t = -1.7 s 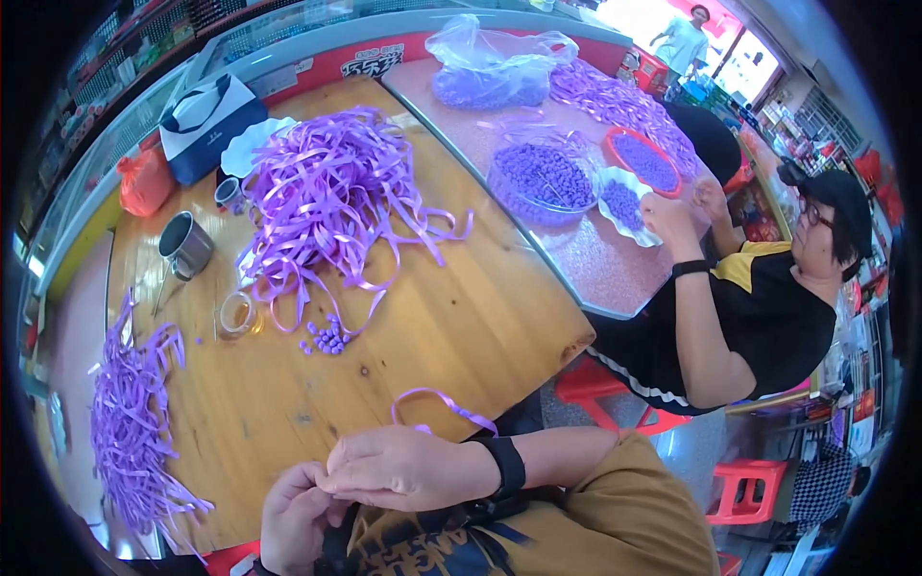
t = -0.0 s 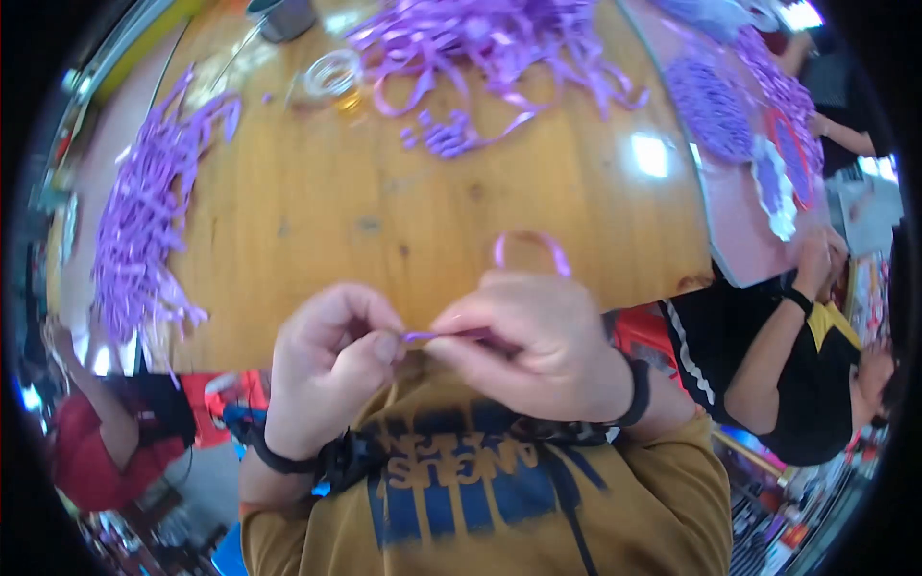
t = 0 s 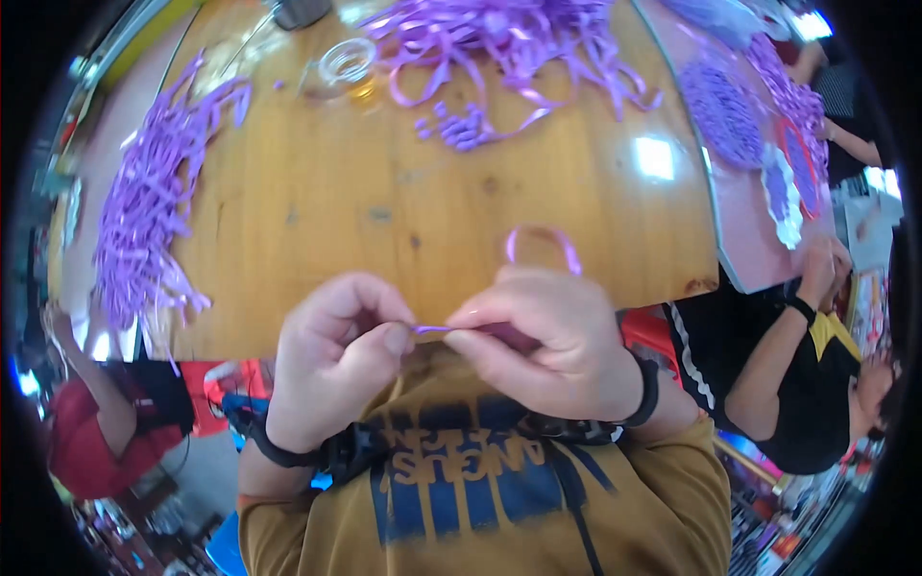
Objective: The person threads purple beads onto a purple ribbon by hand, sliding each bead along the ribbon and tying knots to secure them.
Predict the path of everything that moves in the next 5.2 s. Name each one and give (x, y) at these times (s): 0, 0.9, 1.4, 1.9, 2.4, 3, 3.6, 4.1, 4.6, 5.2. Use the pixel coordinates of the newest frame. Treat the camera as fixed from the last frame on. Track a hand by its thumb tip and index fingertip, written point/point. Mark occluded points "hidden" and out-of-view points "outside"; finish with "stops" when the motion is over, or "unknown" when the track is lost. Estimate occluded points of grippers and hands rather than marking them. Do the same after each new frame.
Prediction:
purple ribbon with beads: (516, 245) (481, 348) (460, 317) (409, 319) (518, 285) (477, 281) (512, 264) (549, 266) (579, 258) (537, 268)
left hand: (389, 329)/(392, 319) (485, 373)/(515, 358) (304, 373)/(315, 372) (210, 367)/(221, 372) (407, 352)/(405, 344) (362, 358)/(354, 359) (366, 348)/(358, 328) (343, 348)/(356, 345) (398, 333)/(401, 329) (403, 344)/(415, 333)
right hand: (452, 350)/(453, 338) (671, 302)/(636, 272) (798, 175)/(786, 173) (806, 196)/(791, 177) (407, 370)/(369, 300) (376, 375)/(348, 327) (402, 338)/(396, 326) (380, 375)/(378, 359) (430, 335)/(410, 317) (447, 346)/(407, 337)

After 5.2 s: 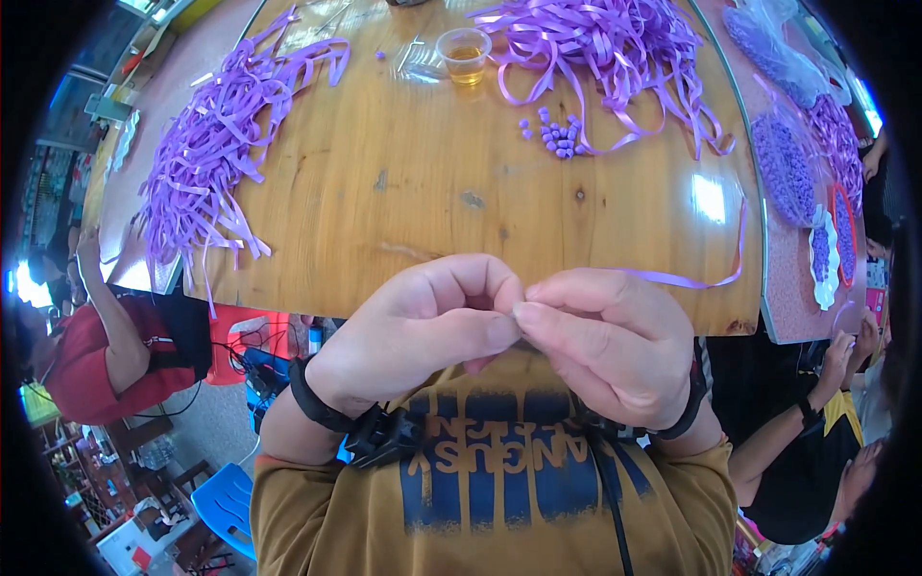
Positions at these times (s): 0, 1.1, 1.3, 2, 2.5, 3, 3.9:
purple ribbon with beads: (648, 275) (680, 274) (683, 276) (628, 268) (620, 268) (546, 287) (557, 339)
left hand: (512, 320)/(517, 313) (520, 311)/(540, 298) (523, 298)/(539, 280) (506, 308)/(509, 300) (494, 324)/(499, 319) (295, 243)/(323, 247) (522, 356)/(537, 332)
right hand: (546, 332)/(525, 313) (567, 307)/(568, 300) (570, 306)/(574, 299) (552, 321)/(553, 308) (547, 331)/(547, 325) (596, 314)/(584, 284) (585, 346)/(581, 343)

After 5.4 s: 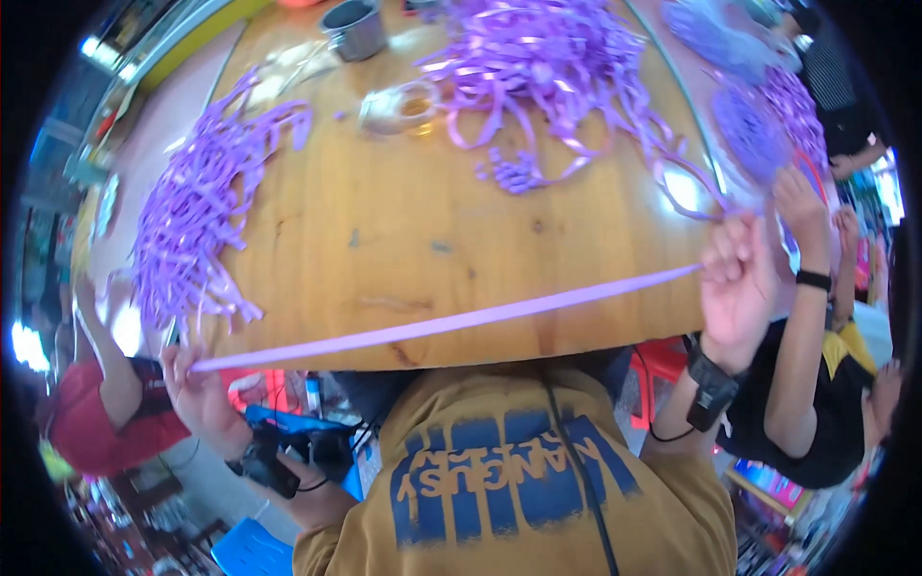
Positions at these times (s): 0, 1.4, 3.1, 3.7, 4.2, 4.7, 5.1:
purple ribbon with beads: (468, 318) (511, 304) (474, 290) (478, 290) (483, 290) (477, 286) (456, 284)
left hand: (165, 359)/(165, 362) (523, 360)/(521, 337) (521, 363)/(541, 342) (550, 354)/(565, 333) (552, 362)/(549, 329) (539, 376)/(558, 350) (535, 354)/(543, 326)
right hand: (761, 221)/(746, 216) (551, 352)/(532, 365) (560, 354)/(567, 363) (576, 345)/(568, 372) (579, 339)/(569, 368) (575, 362)/(567, 386) (556, 329)/(541, 363)

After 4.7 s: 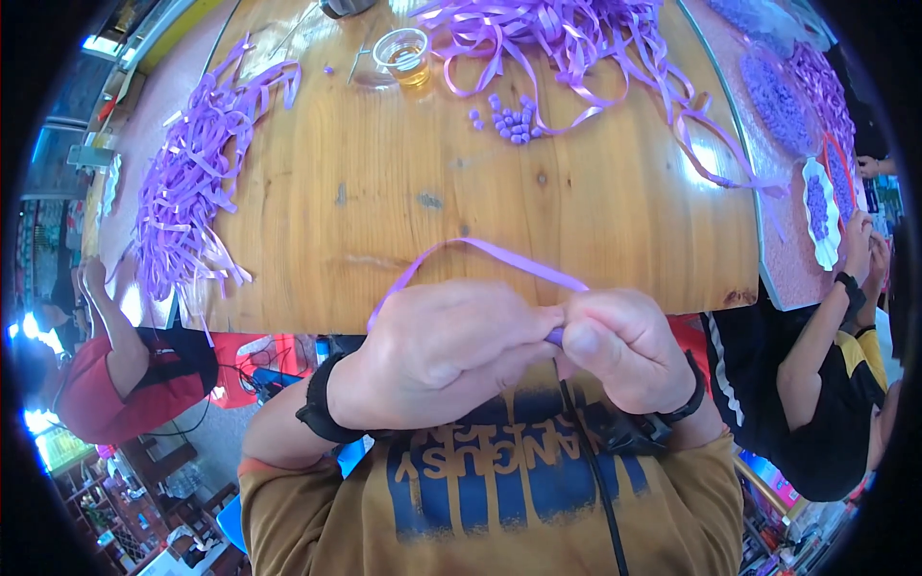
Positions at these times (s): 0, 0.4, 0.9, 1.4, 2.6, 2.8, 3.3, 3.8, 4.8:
purple ribbon with beads: (475, 243) (453, 241) (600, 209) stops
purple ribbon with beads: hidden hidden hidden (197, 237) (394, 224) (430, 219) (347, 251) (440, 235) (431, 212)
left hand: (531, 349)/(553, 320) (529, 322)/(537, 290) (243, 261)/(234, 255) (222, 272)/(217, 264) (419, 76)/(414, 48) (423, 76)/(410, 58) (484, 320)/(499, 286) (332, 263)/(329, 217) (530, 320)/(536, 294)
right hand: (570, 337)/(563, 363) (552, 295)/(535, 333) (648, 205)/(662, 163) (588, 263)/(597, 206) (678, 301)/(634, 323) (652, 267)/(613, 290) (669, 225)/(642, 245) (739, 251)/(731, 251) (562, 321)/(561, 303)

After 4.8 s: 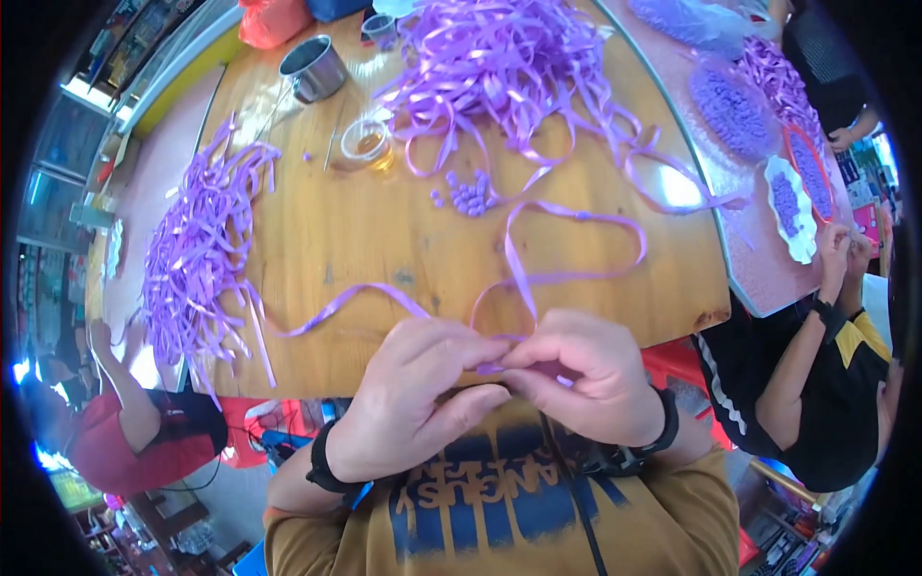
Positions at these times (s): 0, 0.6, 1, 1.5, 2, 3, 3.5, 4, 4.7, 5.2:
purple ribbon with beads: (396, 295) (425, 295) (433, 307) (378, 298) (374, 296) (377, 297) (358, 299) (413, 360) (437, 328) (511, 268)
left hand: (488, 377)/(490, 355) (453, 345)/(450, 337) (456, 371)/(467, 365) (487, 347)/(505, 343) (491, 371)/(497, 356) (469, 363)/(472, 353) (454, 374)/(468, 351) (352, 407)/(360, 393) (312, 336)/(302, 302) (425, 384)/(434, 386)
right hand: (517, 375)/(512, 361) (487, 363)/(480, 342) (496, 375)/(482, 352) (526, 357)/(512, 346) (525, 352)/(514, 343) (503, 368)/(496, 350) (499, 380)/(496, 374) (516, 389)/(513, 371) (583, 290)/(544, 278) (658, 244)/(631, 229)

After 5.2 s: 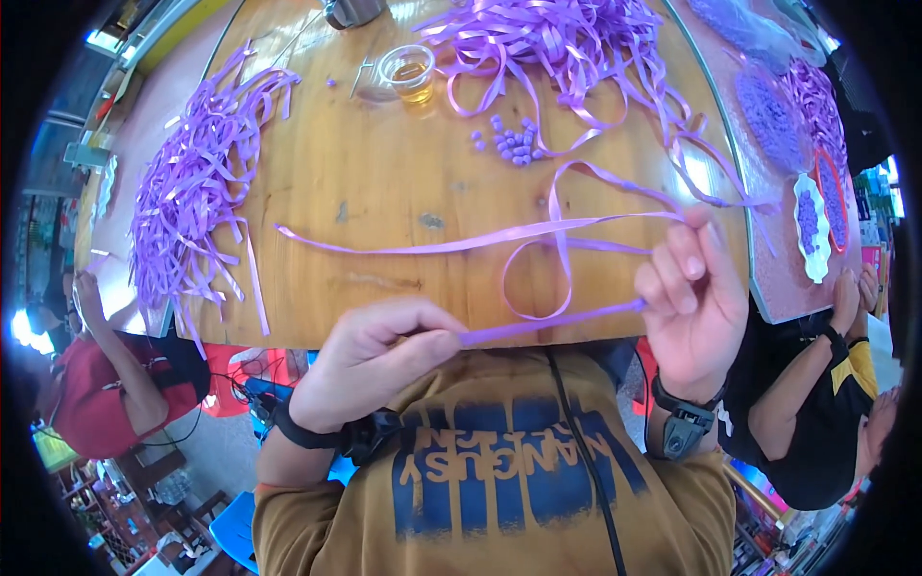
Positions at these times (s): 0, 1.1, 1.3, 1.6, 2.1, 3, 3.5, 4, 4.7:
purple ribbon with beads: (569, 226) (506, 196) (506, 189) (493, 194) (506, 197) (518, 194) (514, 193) (517, 191) (526, 184)
left hand: (452, 346)/(460, 349) (464, 355)/(452, 325) (475, 351)/(481, 333) (459, 364)/(465, 368) (474, 350)/(479, 347) (495, 352)/(498, 328) (498, 339)/(509, 323) (462, 340)/(471, 325) (464, 371)/(480, 359)
right hand: (715, 229)/(695, 209) (506, 354)/(506, 340) (513, 350)/(508, 337) (492, 361)/(489, 347) (505, 344)/(490, 319) (530, 331)/(523, 320) (534, 330)/(529, 326) (531, 348)/(529, 333) (522, 380)/(516, 370)

